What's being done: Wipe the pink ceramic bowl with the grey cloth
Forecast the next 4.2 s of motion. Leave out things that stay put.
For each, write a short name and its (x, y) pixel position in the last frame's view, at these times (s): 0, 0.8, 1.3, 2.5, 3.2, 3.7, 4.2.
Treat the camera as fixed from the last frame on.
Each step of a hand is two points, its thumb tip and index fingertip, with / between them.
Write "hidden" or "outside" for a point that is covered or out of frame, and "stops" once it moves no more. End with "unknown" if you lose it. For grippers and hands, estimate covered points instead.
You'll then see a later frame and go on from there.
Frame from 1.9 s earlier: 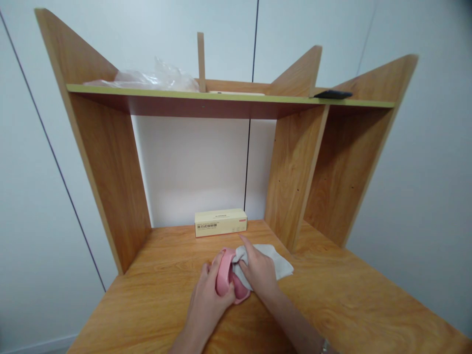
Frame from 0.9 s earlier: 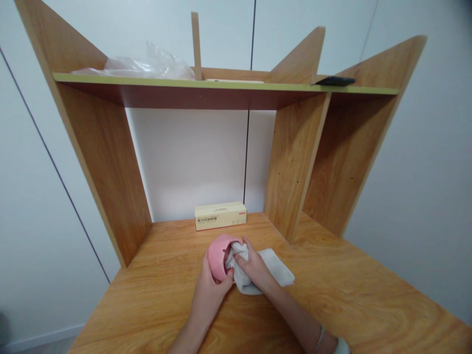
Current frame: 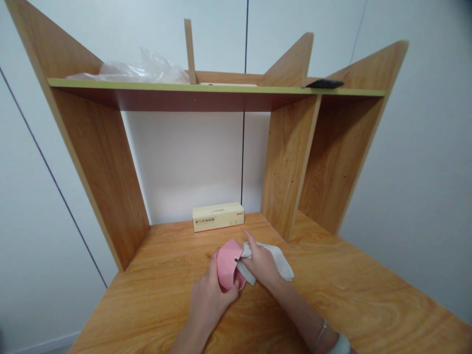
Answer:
pink ceramic bowl: (230, 265) (227, 265) (225, 254) (228, 266) (224, 258) (229, 264) (229, 268)
grey cloth: (271, 260) (269, 258) (264, 261) stops
left hand: (233, 279)/(217, 252) (230, 277)/(217, 252) (228, 270)/(206, 246) (231, 277)/(217, 252) (227, 269)/(215, 252) (233, 275)/(213, 245) (231, 279)/(218, 249)

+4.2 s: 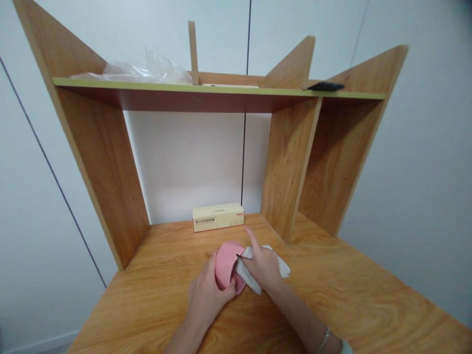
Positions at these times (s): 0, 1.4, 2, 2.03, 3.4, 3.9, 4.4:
pink ceramic bowl: (230, 267) (226, 263) (196, 249) (195, 250) (252, 239) (261, 239) (262, 239)
grey cloth: (264, 265) (264, 263) (243, 282) (243, 282) (239, 318) (239, 318) (242, 326)
left hand: (232, 279)/(219, 249) (228, 270)/(216, 254) (189, 252)/(191, 262) (188, 252)/(191, 262) (206, 251)/(207, 252) (210, 256)/(207, 250) (213, 258)/(212, 253)
right hand: (245, 254)/(247, 228) (244, 255)/(244, 235) (248, 261)/(243, 258) (249, 266)/(243, 262) (262, 236)/(256, 229) (270, 232)/(271, 226) (262, 285)/(260, 283)

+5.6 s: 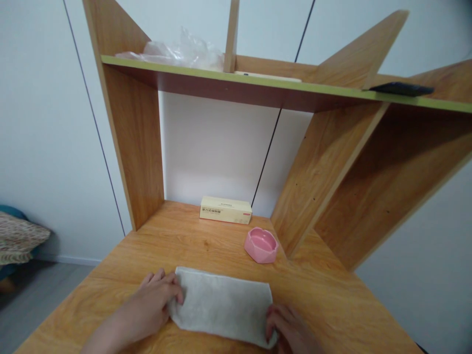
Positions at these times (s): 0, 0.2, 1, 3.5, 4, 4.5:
grey cloth: (223, 306) (223, 308) (234, 306) (270, 288) stops
left hand: (162, 308)/(182, 310) (167, 292)/(180, 289) (225, 353)/(245, 345) (192, 306)/(203, 281) unknown
right hand: (289, 353)/(268, 346) (283, 334)/(266, 325) (267, 286)/(271, 279) (292, 272)/(291, 261) (292, 276)/(291, 265) (294, 275)/(293, 265)

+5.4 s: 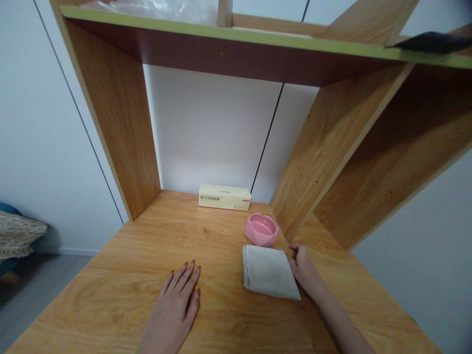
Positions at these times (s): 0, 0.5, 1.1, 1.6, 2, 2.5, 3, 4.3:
left hand: (196, 293)/(201, 269) (202, 300)/(202, 271) (219, 268)/(218, 247) (214, 267)/(222, 248) stops
right hand: (290, 258)/(289, 248) (291, 257)/(288, 246) (253, 259)/(240, 241) (220, 281)/(209, 250) stops

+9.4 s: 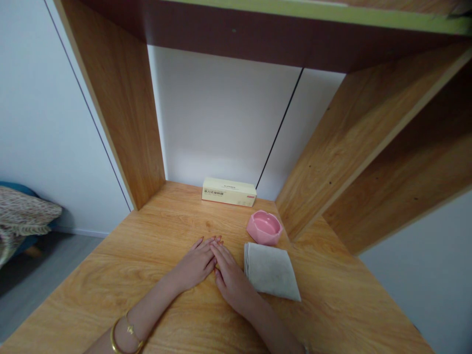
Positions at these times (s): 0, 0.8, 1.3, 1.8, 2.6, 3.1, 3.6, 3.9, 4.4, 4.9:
pink ceramic bowl: (264, 228) (264, 228) (265, 228) (201, 212) (192, 210) stops
grey cloth: (271, 270) (271, 270) (271, 270) (271, 270) (278, 270) (245, 253) (184, 243) (189, 242) stops
left hand: (214, 262)/(224, 246) (239, 238)/(237, 224) (260, 228)/(256, 226) (199, 213)/(198, 213) (206, 243)/(210, 239) unknown
right hand: (222, 276)/(210, 246) (217, 274)/(209, 248) (212, 263)/(202, 246) (218, 274)/(212, 250) (241, 264)/(231, 250) (228, 258)/(223, 243) (182, 235)/(184, 221) (234, 247)/(230, 233) (234, 255)/(230, 241) (235, 257)/(230, 242)

